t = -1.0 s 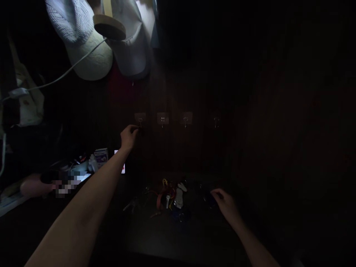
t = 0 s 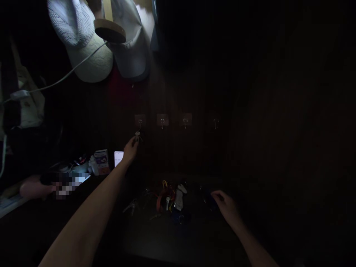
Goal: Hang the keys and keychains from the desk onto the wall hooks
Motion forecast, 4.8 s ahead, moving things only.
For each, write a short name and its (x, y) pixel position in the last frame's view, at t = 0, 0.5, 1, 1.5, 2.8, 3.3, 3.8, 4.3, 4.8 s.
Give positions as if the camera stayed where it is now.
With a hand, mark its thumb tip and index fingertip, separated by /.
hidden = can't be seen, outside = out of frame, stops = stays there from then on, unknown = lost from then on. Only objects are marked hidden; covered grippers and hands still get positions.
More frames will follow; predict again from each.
bunch of silver keys on a ring: (131, 207) (131, 207) (131, 207) (134, 205) (148, 201) (158, 206) (160, 207) (152, 204) hidden
left hand: (138, 142)/(138, 136) (133, 178)/(135, 175) (133, 197)/(136, 195) (134, 202)/(134, 201) (149, 203)/(150, 194) (161, 208)/(158, 203) (157, 207)/(159, 196) (150, 195)/(153, 196) (133, 151)/(135, 152)
right hand: (213, 193)/(211, 196) (212, 193)/(210, 196) (211, 194)/(210, 197) (210, 196)/(208, 198) (201, 198)/(198, 197) (164, 219)/(162, 211) (166, 210)/(168, 211) (171, 209)/(168, 207) (216, 192)/(215, 192)

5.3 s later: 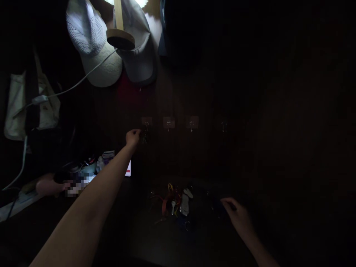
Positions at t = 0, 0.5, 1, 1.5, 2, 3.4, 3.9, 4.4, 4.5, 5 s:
keys with orange-brown strap: (165, 208) (165, 208) (165, 208) (165, 208) hidden hidden hidden (157, 202) (155, 199) (155, 199)
key ring with dark blue fob: (216, 207) (216, 207) (216, 207) (216, 207) (216, 207) (216, 207) (221, 212) (220, 208) (221, 203) (230, 143)
left hand: (141, 130)/(142, 131) (145, 131)/(146, 130) (143, 136)/(144, 133) (148, 171)/(149, 163) (170, 196)/(170, 186) (159, 189)/(159, 187) (159, 188)/(158, 186) (157, 185)/(155, 180) (151, 184)/(150, 180) (146, 186)/(146, 184)
right hand: (223, 200)/(221, 202) (222, 200)/(220, 203) (222, 200)/(220, 203) (221, 201)/(219, 203) (222, 201)/(219, 203) (226, 210)/(217, 198) (229, 220)/(218, 214) (220, 208)/(219, 211) (224, 201)/(222, 204) (232, 137)/(233, 140)

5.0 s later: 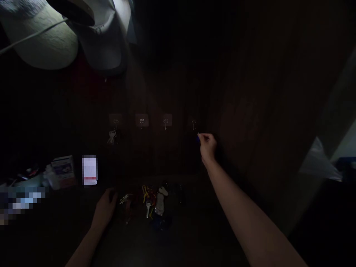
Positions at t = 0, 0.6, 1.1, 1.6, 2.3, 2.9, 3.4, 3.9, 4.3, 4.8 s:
key ring with dark blue fob: (199, 139) (194, 132) stops
metal clasp keychain with blue tag: (180, 194) (180, 194) (180, 194) (180, 194) (180, 194) (183, 190) (185, 191) (186, 185) (175, 196) (171, 197)
left hand: (116, 193)/(117, 190) (115, 193)/(118, 191) (115, 193)/(117, 191) (115, 194)/(118, 191) (116, 192)/(117, 190) (116, 194)/(116, 190) (115, 194)/(116, 190) (130, 193)/(132, 186) (175, 206)/(175, 193) (165, 200)/(171, 201)
right hand: (200, 134)/(200, 136) (195, 131)/(195, 133) (192, 137)/(197, 137) (193, 151)/(197, 153) (192, 185)/(187, 181) (191, 192)/(187, 187) (188, 191)/(187, 189) (187, 184)/(187, 182) (180, 195)/(179, 193) (176, 195)/(176, 193)

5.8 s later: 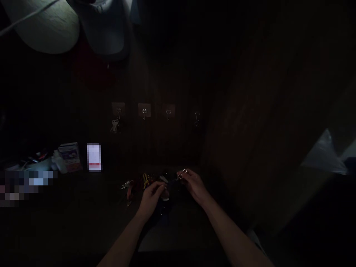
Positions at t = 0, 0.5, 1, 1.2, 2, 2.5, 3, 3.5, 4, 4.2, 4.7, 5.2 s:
metal clasp keychain with blue tag: (179, 177) (197, 146) (199, 130) (198, 131) stops
white car-shaped keychain: (165, 194) (165, 194) (165, 194) (165, 194) (165, 194) (165, 194) (165, 194) (165, 194) (163, 190) (161, 189) (161, 189) (184, 183)
left hand: (165, 185)/(167, 187) (148, 178)/(150, 179) (146, 177)/(147, 177) (145, 177)/(147, 178) (150, 179)/(152, 177) (160, 189)/(161, 179) (153, 185)/(154, 178) (149, 184)/(150, 177) (151, 184)/(153, 178) (149, 183)/(150, 177) (146, 183)/(147, 176) (155, 185)/(157, 183)
right hand: (181, 173)/(180, 174) (195, 141)/(196, 142) (197, 124)/(199, 124) (196, 126)/(198, 126) (188, 158)/(187, 155) (189, 178)/(184, 176) (199, 176)/(195, 168) (165, 192)/(159, 182) (166, 188)/(162, 180) (172, 183)/(168, 181) (170, 189)/(165, 178) (188, 175)/(185, 179)

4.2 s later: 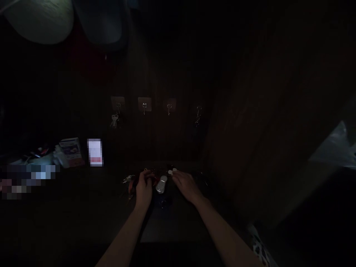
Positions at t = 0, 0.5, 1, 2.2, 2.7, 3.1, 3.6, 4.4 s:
keys with yellow clip: (147, 172) (147, 172) (147, 172) (147, 172) (144, 171) (134, 168) (134, 167) (136, 171)
white car-shaped keychain: (161, 184) (162, 183) (185, 178) hidden (199, 181) stops
dark blue charm keychain: (163, 202) (163, 202) (163, 202) (186, 181) hidden hidden hidden hidden
black keychain: (170, 167) (170, 167) (170, 167) (170, 167) (174, 167) (168, 173) (179, 201) (179, 201)
left hand: (150, 178)/(151, 172) (147, 178)/(148, 171) (156, 179)/(158, 177) (149, 178)/(152, 176) (155, 183)/(158, 179) (143, 178)/(144, 174) (139, 178)/(144, 175) (137, 177)/(138, 174)
right hand: (173, 177)/(169, 176) (171, 183)/(166, 173) (189, 170)/(186, 174) (190, 176)/(188, 178) (183, 174)/(177, 166) (172, 174)/(169, 173) (168, 177)/(166, 175) (173, 176)/(168, 167)

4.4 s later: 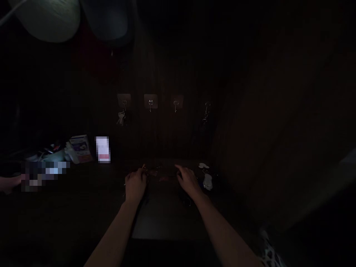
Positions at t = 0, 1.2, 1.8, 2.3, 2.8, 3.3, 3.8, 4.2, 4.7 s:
key ring with red tag: (164, 178) (169, 176) (168, 173) (169, 172) (169, 175) (173, 169) (174, 169) (198, 137) (206, 124)
left hand: (143, 174)/(145, 172) (168, 179)/(168, 178) (162, 174)/(167, 172) (167, 178)/(168, 172) (168, 180)/(165, 181) (163, 175)/(166, 172) (164, 180)/(165, 170) (162, 177)/(163, 171) (160, 175)/(161, 171)
right hand: (179, 175)/(174, 166) (168, 175)/(169, 175) (170, 169)/(170, 172) (173, 168)/(171, 169) (171, 168)/(170, 171) (178, 163)/(177, 165) (184, 151)/(183, 154) (202, 127)/(200, 129) (210, 116)/(210, 117)

